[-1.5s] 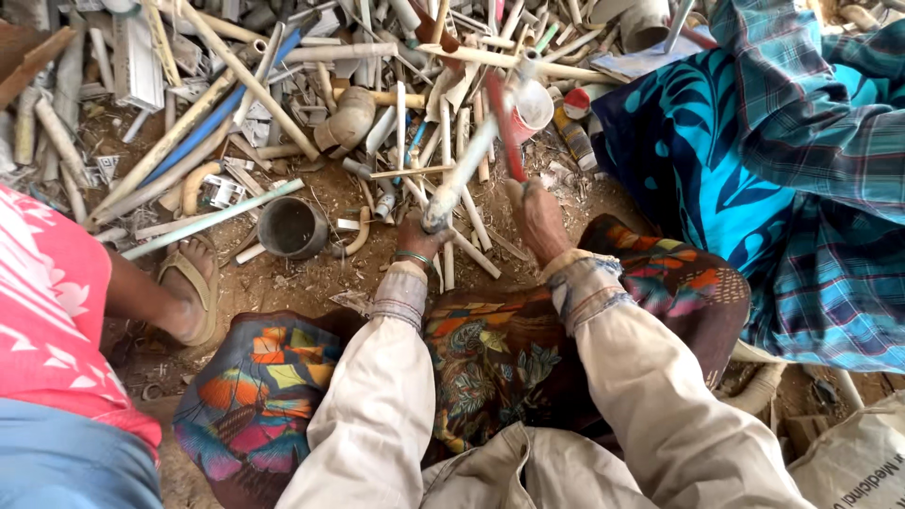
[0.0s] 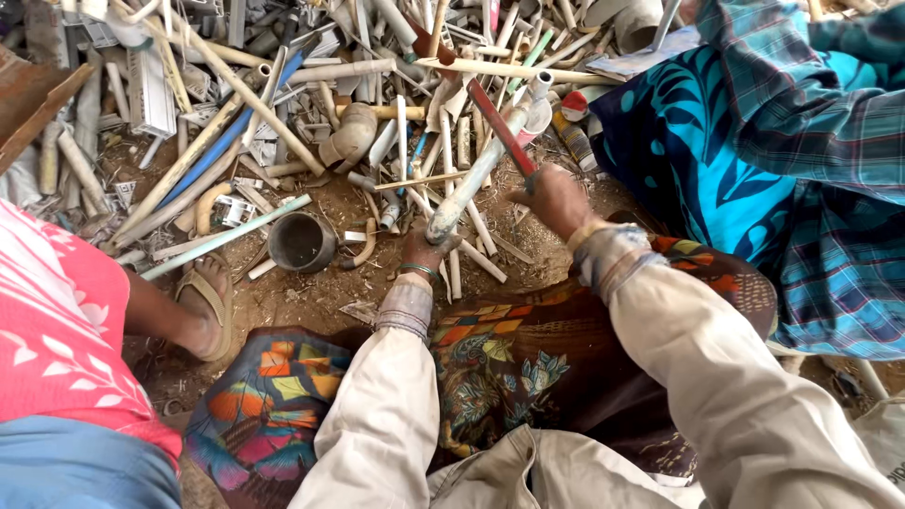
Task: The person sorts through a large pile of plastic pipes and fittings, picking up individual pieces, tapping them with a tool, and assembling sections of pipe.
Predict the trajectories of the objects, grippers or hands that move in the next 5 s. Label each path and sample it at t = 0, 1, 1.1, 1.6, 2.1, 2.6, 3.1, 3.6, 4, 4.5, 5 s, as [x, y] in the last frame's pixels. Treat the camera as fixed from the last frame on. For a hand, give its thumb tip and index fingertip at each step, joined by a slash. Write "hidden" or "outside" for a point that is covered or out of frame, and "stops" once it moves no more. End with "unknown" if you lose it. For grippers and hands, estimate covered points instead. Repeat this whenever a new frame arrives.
pale blue pipe assembly with elbows: [475, 177] [510, 196] [516, 194] [491, 182] [502, 193] [453, 166] [456, 159] [452, 156] [448, 147] [434, 148] [469, 168]
red blade tool with wooden handle: [515, 150] [524, 189] [560, 153] [511, 174] [523, 172] [517, 131] [446, 180] [424, 183] [446, 185] [430, 184] [472, 162]
left hand: [460, 240]/[446, 236] [474, 243]/[464, 225] [480, 245]/[469, 226] [467, 236]/[446, 222] [470, 241]/[460, 223] [440, 224]/[426, 216] [442, 226]/[424, 222] [445, 222]/[430, 215] [448, 215]/[435, 217] [438, 217]/[426, 214] [457, 234]/[441, 226]
right hand: [504, 205]/[534, 204] [539, 191]/[560, 196] [573, 156]/[591, 157] [522, 194]/[551, 200] [538, 178]/[565, 185] [535, 161]/[533, 179] [476, 206]/[477, 210] [449, 213]/[464, 216] [471, 210]/[480, 213] [459, 211]/[469, 207] [489, 181]/[500, 179]

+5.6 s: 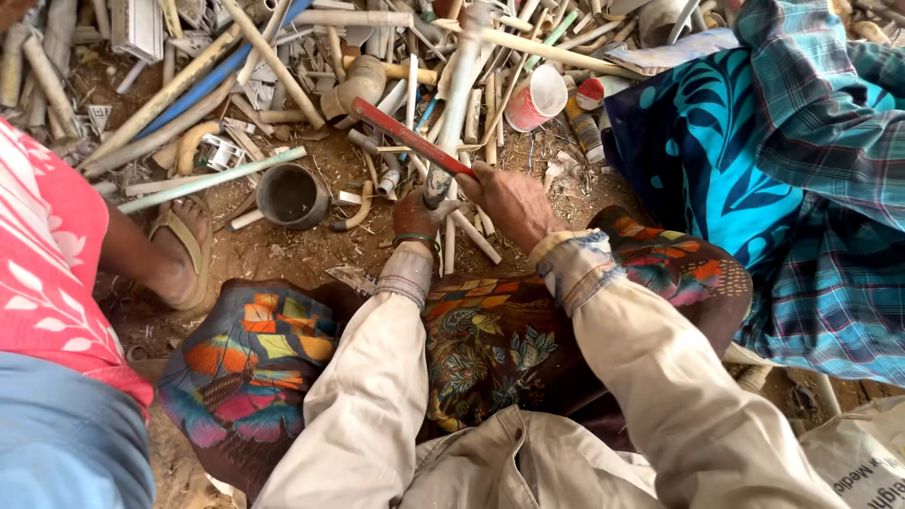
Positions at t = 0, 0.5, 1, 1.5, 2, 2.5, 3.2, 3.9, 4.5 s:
pale blue pipe assembly with elbows: [452, 127] [475, 147] [472, 131] [429, 150] [367, 161] [389, 166] [392, 190] [403, 193] [407, 193]
red blade tool with wooden handle: [436, 154] [487, 143] [506, 145] [500, 160] [539, 152] [505, 151] [469, 162] [487, 149] [485, 158]
left hand: [459, 204]/[442, 198] [466, 219]/[462, 201] [428, 151]/[423, 115] [421, 138]/[422, 139] [406, 174]/[391, 150] [420, 157]/[408, 148] [439, 177]/[421, 173] [442, 179]/[436, 176] [445, 173]/[437, 178]
right hand: [464, 178]/[472, 177] [455, 198]/[492, 178] [476, 196]/[493, 180] [487, 202]/[497, 192] [516, 167]/[520, 175] [504, 176]/[499, 181] [485, 192]/[483, 202] [498, 178]/[500, 197] [503, 179]/[514, 188]

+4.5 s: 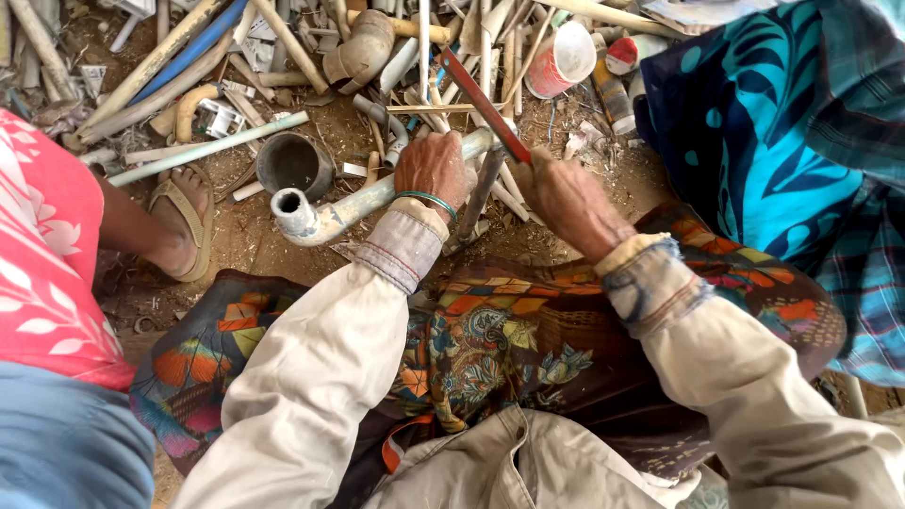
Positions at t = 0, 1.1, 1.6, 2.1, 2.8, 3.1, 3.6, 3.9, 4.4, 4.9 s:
pale blue pipe assembly with elbows: [420, 173] [427, 159] [426, 161] [429, 165] [411, 160] [413, 159] [435, 117] [432, 118] [448, 128] [453, 124]
red blade tool with wooden handle: [506, 137] [500, 120] [506, 115] [506, 119] [473, 126] [481, 124] [514, 104] [506, 102] [517, 110] [488, 132]
left hand: [462, 152]/[453, 157] [463, 143]/[454, 146] [471, 141]/[457, 141] [479, 144]/[461, 144] [438, 138]/[435, 140] [437, 132]/[436, 136] [412, 121]/[407, 122] [413, 126]/[403, 123] [446, 138]/[429, 139] [442, 133]/[434, 132]
right hand: [525, 161]/[536, 172] [507, 160]/[518, 169] [510, 150]/[518, 156] [505, 150]/[512, 157] [488, 159]/[495, 171] [492, 156]/[504, 165] [520, 134]/[530, 148] [515, 135]/[515, 145] [530, 158]/[542, 143] [533, 166]/[535, 141]

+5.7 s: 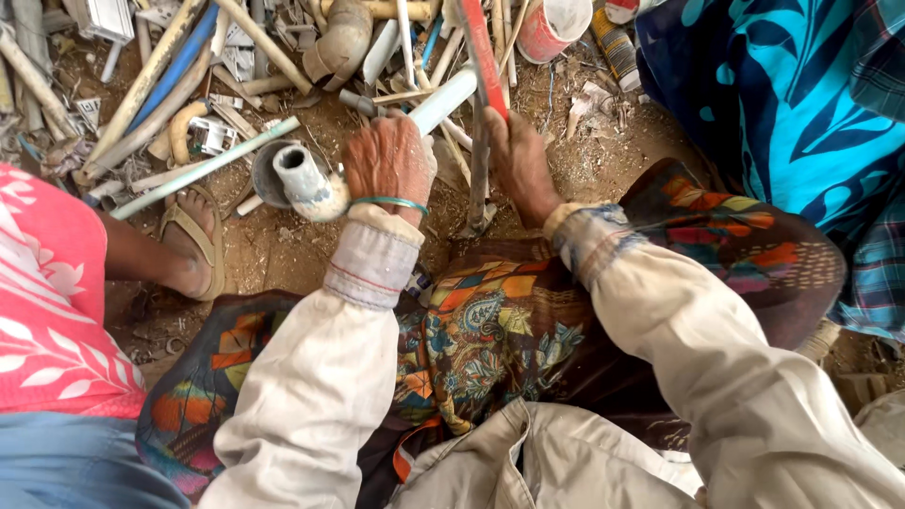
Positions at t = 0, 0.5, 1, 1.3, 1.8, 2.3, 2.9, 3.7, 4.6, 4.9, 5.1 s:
pale blue pipe assembly with elbows: [421, 122] [412, 121] [409, 125] [417, 122] [422, 127] [429, 132] [430, 123] [435, 125] [403, 116] [443, 148] [451, 151]
red blade tool with wooden handle: [489, 82] [441, 114] [471, 89] [424, 113] [453, 100] [492, 84] [462, 106] [473, 113] [501, 176] [533, 167] [540, 160]
left hand: [422, 136]/[396, 127] [417, 138]/[395, 140] [417, 142]/[392, 142] [420, 140]/[396, 143] [420, 142]/[399, 137] [413, 137]/[403, 138] [419, 134]/[408, 139] [422, 131]/[411, 130] [413, 139]/[385, 120] [452, 147]/[424, 157] [454, 144]/[426, 161]
right hand: [486, 118]/[478, 131] [452, 142]/[451, 153] [462, 123]/[467, 136] [449, 140]/[451, 138] [471, 133]/[476, 143] [499, 117]/[486, 133] [485, 137]/[484, 149] [484, 143]/[488, 159] [519, 187]/[510, 217] [545, 156]/[522, 169] [553, 148]/[522, 152]

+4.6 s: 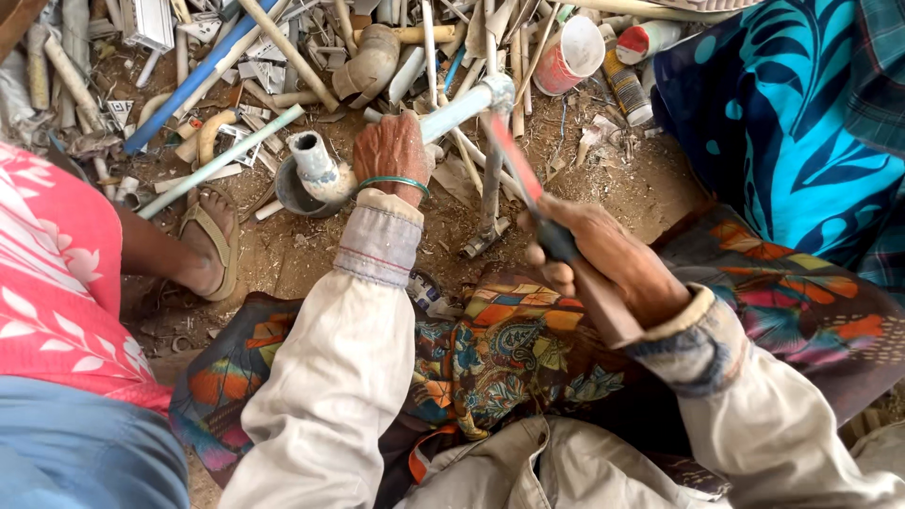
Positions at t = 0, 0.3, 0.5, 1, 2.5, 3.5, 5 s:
pale blue pipe assembly with elbows: [430, 127] [469, 160] [477, 163] [483, 159] [427, 132] [422, 131] [433, 134]
red blade tool with wooden handle: [529, 188] [557, 182] [565, 175] [564, 180] [529, 126] [438, 132] [466, 114]
left hand: [438, 149]/[413, 131] [478, 159]/[449, 167] [481, 155]/[451, 171] [480, 156]/[461, 165] [415, 141]/[401, 131] [405, 146]/[398, 148] [413, 151]/[405, 149]
right hand: [546, 199]/[536, 228] [570, 172]/[548, 183] [578, 164]/[549, 167] [577, 175]/[576, 183] [499, 156]/[507, 137] [419, 154]/[410, 166] [450, 149]/[441, 149]

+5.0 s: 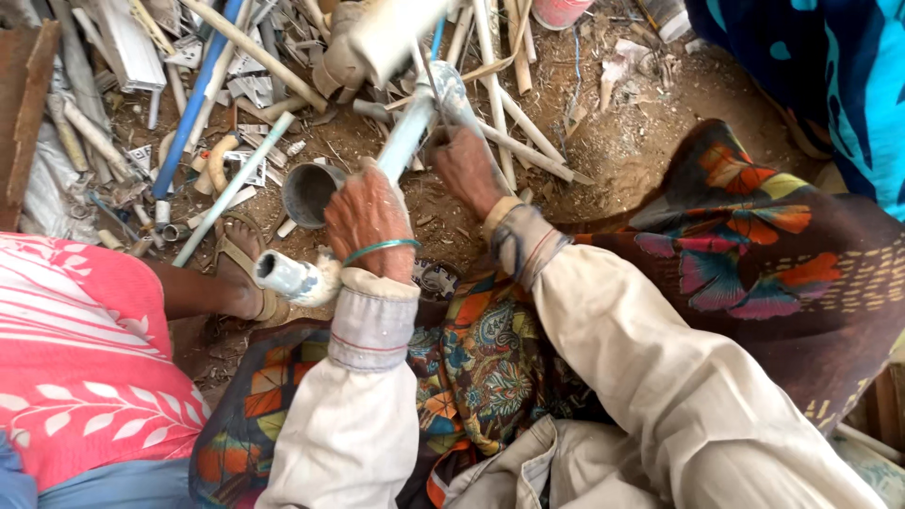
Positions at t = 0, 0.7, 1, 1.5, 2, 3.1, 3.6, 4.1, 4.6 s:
pale blue pipe assembly with elbows: [394, 156] [402, 151] [405, 157] [405, 162] [408, 153] [410, 148] [413, 149] [408, 135] [411, 130]
red blade tool with wooden handle: [440, 113] [444, 118] [455, 137] [481, 124] [490, 122] [497, 167] [485, 146] [547, 144] [514, 127]
left hand: [376, 180]/[368, 180] [383, 179]/[377, 181] [387, 175]/[381, 175] [393, 180]/[384, 177] [394, 181]/[384, 178] [398, 171]/[389, 169] [399, 161]/[391, 161] [402, 146]/[395, 151] [406, 141]/[400, 148]
right hand: [429, 157]/[420, 159] [433, 162]/[427, 166] [449, 158]/[435, 164] [474, 136]/[450, 166] [481, 128]/[454, 159] [480, 170]/[459, 201] [472, 164]/[453, 200] [552, 182]/[561, 192] [543, 145]/[556, 140]

